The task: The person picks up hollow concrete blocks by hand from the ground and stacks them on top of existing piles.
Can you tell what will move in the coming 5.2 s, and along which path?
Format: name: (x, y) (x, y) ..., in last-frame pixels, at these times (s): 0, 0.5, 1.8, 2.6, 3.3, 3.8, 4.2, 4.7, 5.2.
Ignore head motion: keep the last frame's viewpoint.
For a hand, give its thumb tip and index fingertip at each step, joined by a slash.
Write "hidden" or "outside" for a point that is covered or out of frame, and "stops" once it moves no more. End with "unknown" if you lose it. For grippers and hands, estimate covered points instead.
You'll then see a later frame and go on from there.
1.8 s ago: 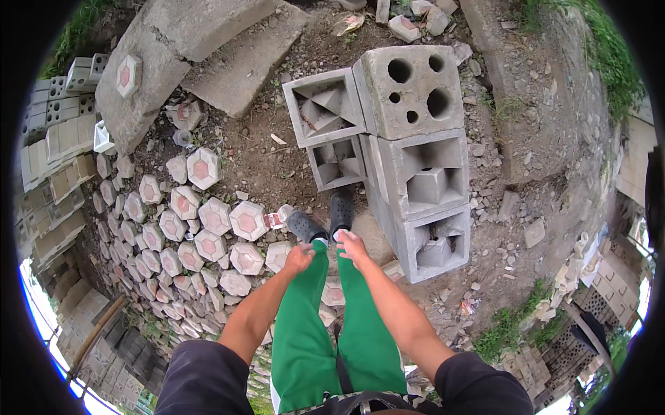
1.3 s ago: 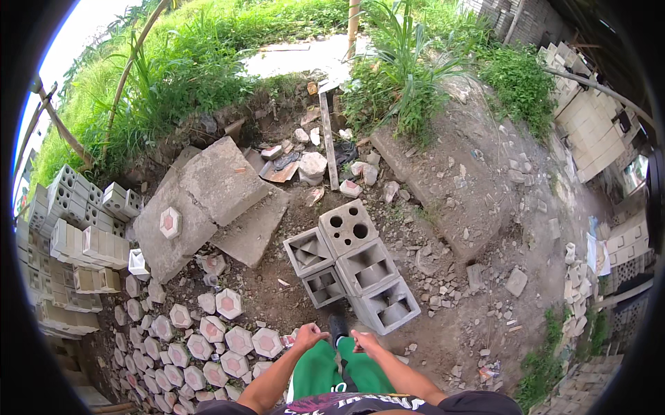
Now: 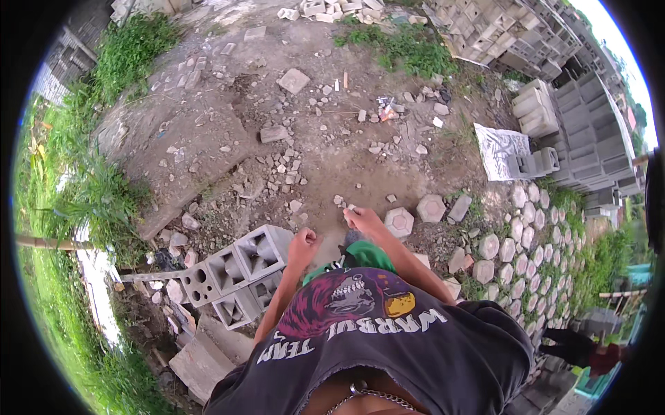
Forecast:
left hand: (322, 240)/(315, 242) (372, 191)/(356, 194) (410, 91)/(404, 98) (476, 86)/(476, 88) (522, 107)/(523, 109) (556, 126)/(554, 124) (563, 132)/(556, 128) (561, 131)/(557, 133) (525, 144)/(522, 145)
right hand: (345, 213)/(351, 226) (402, 198)/(400, 201) (432, 108)/(425, 116) (488, 112)/(485, 112) (526, 124)/(522, 124) (561, 150)/(558, 149) (561, 150)/(557, 150) (564, 150)/(561, 150) (529, 170)/(525, 173)

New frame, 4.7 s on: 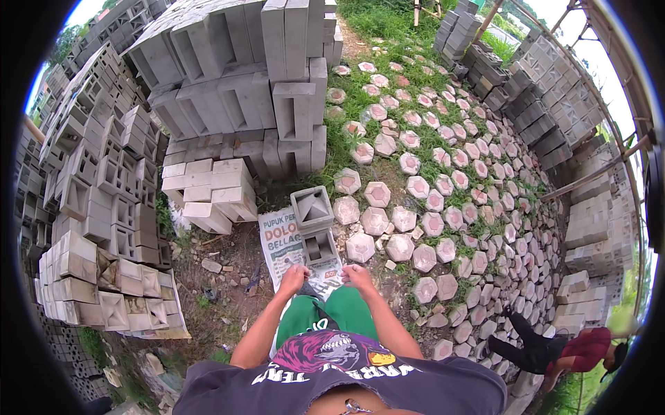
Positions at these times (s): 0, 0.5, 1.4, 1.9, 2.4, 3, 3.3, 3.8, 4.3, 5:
gray square hollow concrete block with stepped dividers: (319, 248) (319, 248) (320, 248) (321, 249) (323, 264) (330, 260) (335, 242) (343, 256) (308, 285) (275, 384)
left hand: (302, 267)/(307, 275) (315, 294)/(315, 294) (313, 253)/(303, 250) (311, 247)/(306, 253) (312, 265)/(306, 269) (292, 254)/(305, 256) (290, 233)/(311, 228) unknown
right hand: (344, 267)/(342, 271) (350, 279)/(354, 283) (330, 251)/(338, 248) (331, 250)/(335, 246) (338, 271)/(339, 266) (354, 268)/(354, 264) (362, 229)/(365, 227) (363, 221)/(347, 230) (319, 241)/(321, 253) (243, 359)/(258, 356)

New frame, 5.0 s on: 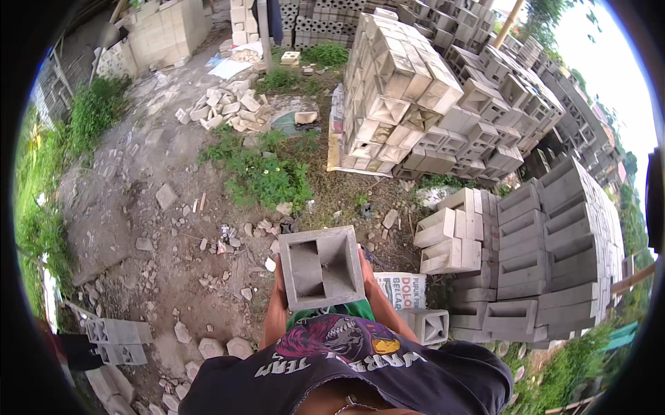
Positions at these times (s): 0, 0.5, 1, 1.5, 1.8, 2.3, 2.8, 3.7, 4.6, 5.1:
gray square hollow concrete block with stepped dividers: (321, 268) (264, 267) (241, 257) (225, 287) (200, 302) (175, 300) (139, 287) (111, 304) (105, 356) (102, 362)
right hand: (357, 248)/(344, 258) (272, 227)/(272, 247) (234, 215)/(234, 235) (209, 252)/(218, 269) (187, 265)/(196, 283) (168, 266)/(172, 280) (129, 257)/(133, 273) (104, 278)/(108, 290) (92, 338)/(101, 347) (88, 346)/(97, 354)

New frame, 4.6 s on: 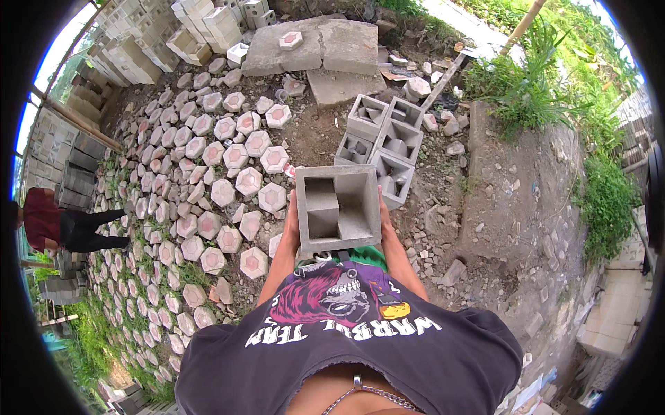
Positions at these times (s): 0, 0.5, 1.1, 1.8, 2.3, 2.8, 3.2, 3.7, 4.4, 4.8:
gray square hollow concrete block with stepped dividers: (338, 207) (337, 161) (326, 123) (348, 115) (348, 125) (337, 155) (346, 149) (348, 147) (349, 147) (344, 150)
left hand: (294, 188)/(319, 189) (296, 148)/(315, 156) (303, 112)/(315, 129) (324, 109)/(330, 127) (321, 120)/(324, 138) (317, 149)/(318, 164) (328, 142)/(333, 154) (332, 142)/(337, 152) (334, 137)/(334, 150) (329, 140)/(328, 151)
right hand: (382, 187)/(362, 189) (378, 150)/(360, 152) (366, 123)/(352, 132) (386, 121)/(365, 122) (380, 136)/(359, 135) (357, 168)/(343, 170) (367, 159)/(356, 166) (370, 157)/(363, 166) (349, 161)/(345, 170) (344, 163)/(338, 173)

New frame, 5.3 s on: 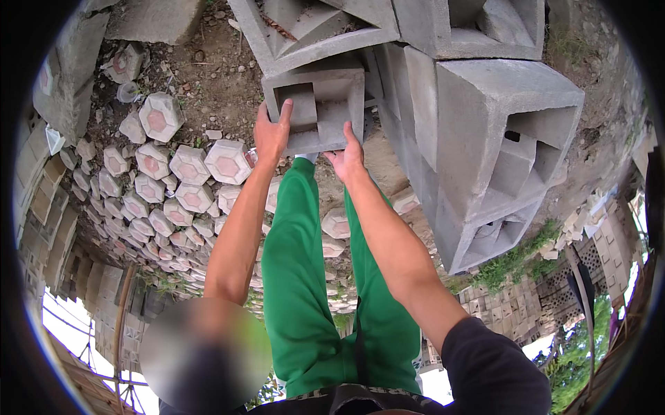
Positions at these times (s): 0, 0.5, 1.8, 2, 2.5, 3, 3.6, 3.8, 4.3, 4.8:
gray square hollow concrete block with stepped dividers: (315, 110) (322, 103) (352, 101) (352, 101) (352, 101) hidden hidden hidden hidden hidden
left hand: (288, 102)/(271, 98) (287, 96)/(275, 98) (357, 323)/(344, 317) (364, 334)/(345, 334) (490, 352)/(468, 350) (471, 347)/(465, 336) (497, 341)/(487, 335) (503, 335)/(497, 329) (483, 336)/(476, 335) (460, 341)/(456, 344)
right hand: (348, 123)/(340, 128) (356, 113)/(350, 121) (439, 339)/(428, 336) (422, 341)/(417, 336) (448, 349)/(436, 348) (436, 354)/(435, 351) (461, 344)/(461, 340) (468, 343)/(466, 339) (453, 346)/(453, 343) (428, 353)/(428, 350)

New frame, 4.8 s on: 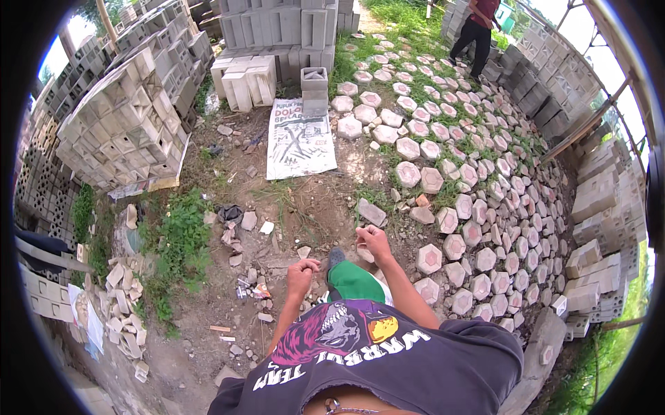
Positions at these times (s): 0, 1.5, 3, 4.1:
left hand: (309, 272)/(317, 270) (336, 57)/(342, 66) (402, 12)/(400, 16) (451, 23)/(450, 26)
right hand: (358, 229)/(361, 236) (377, 70)/(371, 77) (423, 23)/(419, 25) (466, 31)/(464, 32)

